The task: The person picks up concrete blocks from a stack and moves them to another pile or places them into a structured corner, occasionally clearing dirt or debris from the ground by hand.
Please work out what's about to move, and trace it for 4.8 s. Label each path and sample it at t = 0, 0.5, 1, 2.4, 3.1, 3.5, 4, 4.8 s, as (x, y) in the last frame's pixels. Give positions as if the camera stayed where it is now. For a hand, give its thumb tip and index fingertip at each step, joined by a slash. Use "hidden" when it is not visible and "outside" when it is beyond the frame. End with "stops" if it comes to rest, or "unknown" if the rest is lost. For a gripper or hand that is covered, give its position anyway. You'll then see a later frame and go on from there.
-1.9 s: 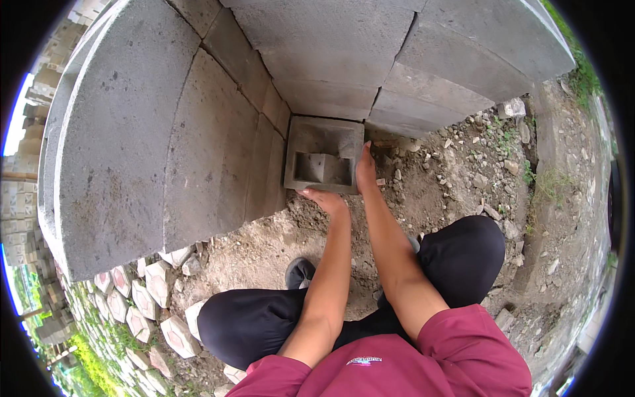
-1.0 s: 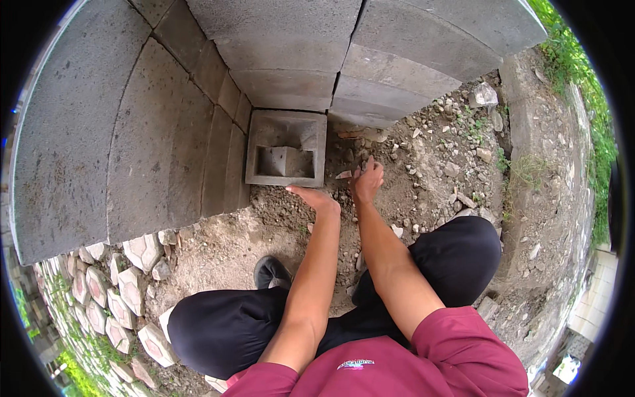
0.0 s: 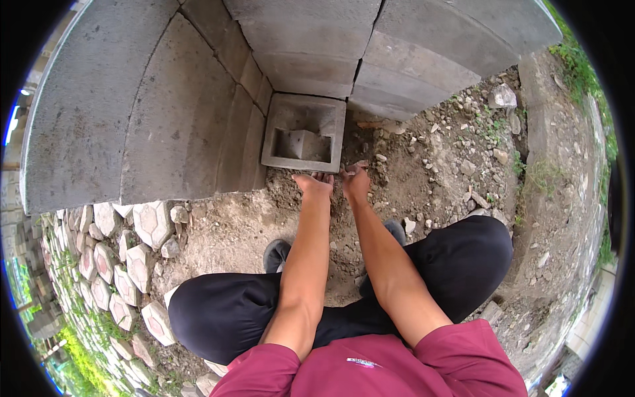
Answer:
left hand: (291, 173)/(316, 168) (296, 167)/(322, 165) (291, 167)/(317, 168) (294, 167)/(315, 166) (302, 164)/(315, 164) (301, 169)/(313, 165) (292, 171)/(315, 163) (280, 161)/(297, 156)
right hand: (341, 172)/(350, 171) (367, 158)/(368, 155) (375, 159)/(381, 156) (339, 175)/(337, 172) (339, 174)/(340, 172) (337, 178)/(340, 171) (338, 175)/(343, 170) (330, 176)/(338, 167)

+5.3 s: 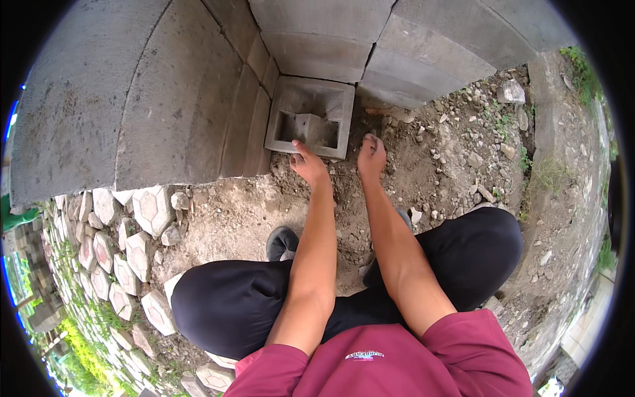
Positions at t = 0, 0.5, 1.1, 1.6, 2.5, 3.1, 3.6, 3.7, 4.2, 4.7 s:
left hand: (297, 140)/(297, 149) (282, 148)/(283, 152) (288, 159)/(298, 154) (291, 156)/(299, 152) (294, 159)/(298, 152) (279, 175)/(283, 178) (279, 161)/(282, 157) (283, 163)/(286, 160) (288, 166)/(288, 166) (289, 160)/(288, 162)
right hand: (365, 137)/(368, 135) (357, 121)/(349, 125) (366, 147)/(368, 148) (383, 158)/(386, 153) (327, 198)/(337, 195) (295, 164)/(293, 164) (311, 160)/(305, 160) (314, 159)/(309, 163) (319, 188)/(330, 191) (326, 231)/(327, 214)

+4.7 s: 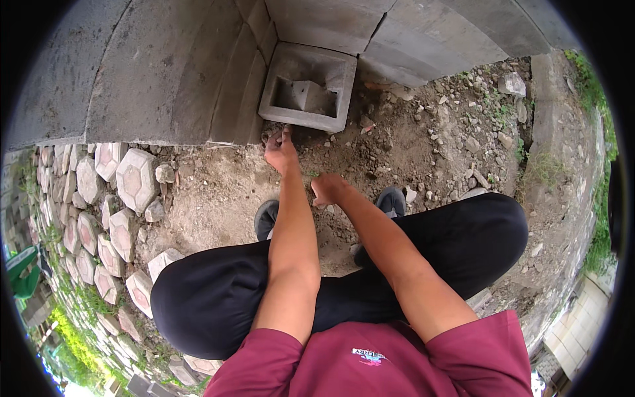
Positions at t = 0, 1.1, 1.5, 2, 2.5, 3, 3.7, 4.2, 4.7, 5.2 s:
small gray stone chip: hidden hidden hidden hidden hidden hidden (389, 99) (354, 65) (276, 122) (273, 127)
left hand: (283, 131)/(282, 133) (280, 144)/(281, 142) (278, 131)/(276, 132) (272, 128)/(268, 123) (280, 131)/(279, 127) (306, 136)/(305, 132) (295, 135)/(297, 134) (287, 134)/(288, 133) (274, 126)/(278, 123) (272, 128)/(275, 127)
right hand: (318, 206)/(320, 189) (291, 138)/(289, 137) (305, 141)/(302, 137) (309, 138)/(305, 137) (323, 136)/(324, 137) (369, 132)/(375, 128) (383, 108)/(393, 98) (346, 71)/(358, 69) (285, 122)/(284, 110) (286, 126)/(278, 107)

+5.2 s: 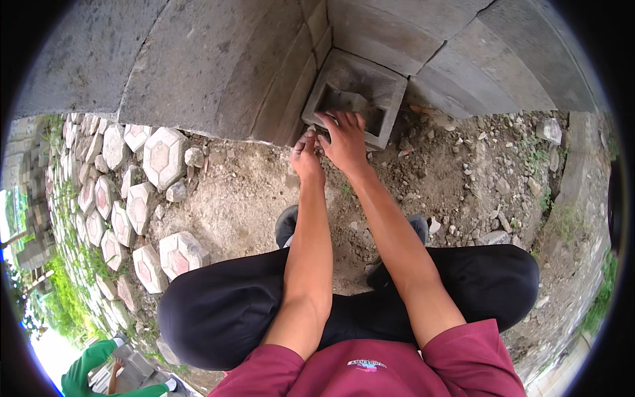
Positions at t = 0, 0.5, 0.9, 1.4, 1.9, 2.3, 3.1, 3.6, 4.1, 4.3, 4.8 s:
left hand: (309, 133)/(312, 132) (317, 131)/(314, 136) (317, 130)/(313, 132) (314, 132)/(311, 130) (306, 138)/(307, 135) (346, 167)/(349, 163) unknown
right hand: (324, 134)/(320, 114) (341, 118)/(346, 97) (341, 113)/(346, 98) (342, 113)/(346, 99) (335, 114)/(341, 102) (439, 151)/(457, 148) unknown

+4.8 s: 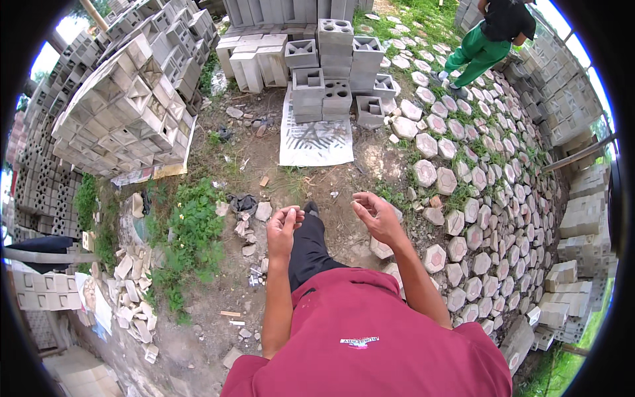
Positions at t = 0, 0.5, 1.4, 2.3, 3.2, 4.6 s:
gray concrete breeze block with diagonal openings: (308, 82) (308, 82) (308, 82) (312, 85) (332, 67) (419, 328)
left hand: (292, 210)/(298, 208) (281, 88)/(285, 91) (294, 92)/(289, 99) (291, 82)/(299, 93) (319, 51)/(326, 64) (453, 297)/(438, 308)
right hand: (357, 206)/(357, 199) (353, 82)/(349, 87) (331, 80)/(336, 87) (336, 79)/(330, 89) (363, 90)/(354, 91) (383, 371)/(389, 355)

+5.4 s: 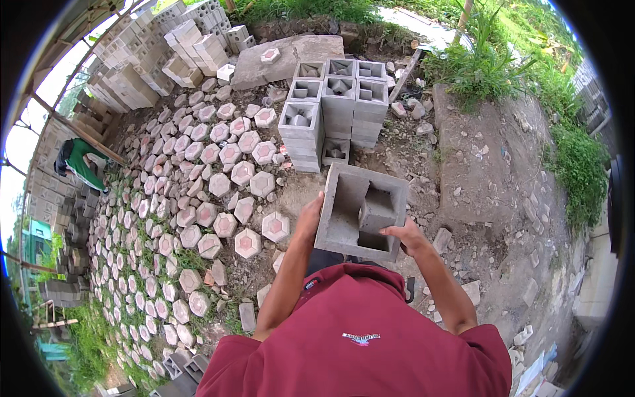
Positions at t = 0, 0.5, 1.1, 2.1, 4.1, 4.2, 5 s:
gray concrete breeze block with diagonal openings: (362, 212) (361, 148) (352, 144) (335, 152) hidden hidden hidden
left hand: (322, 192)/(334, 199) (332, 135)/(334, 140) (340, 147)/(334, 157) (328, 164)/(324, 165) (350, 257)/(345, 256) (353, 265)/(348, 264) (338, 351)/(332, 349)
right hand: (385, 232)/(384, 213) (383, 170)/(379, 163) (365, 154)/(364, 153) (344, 156)/(344, 153) (311, 194)/(313, 196) (313, 203)/(316, 205) (291, 334)/(294, 333)

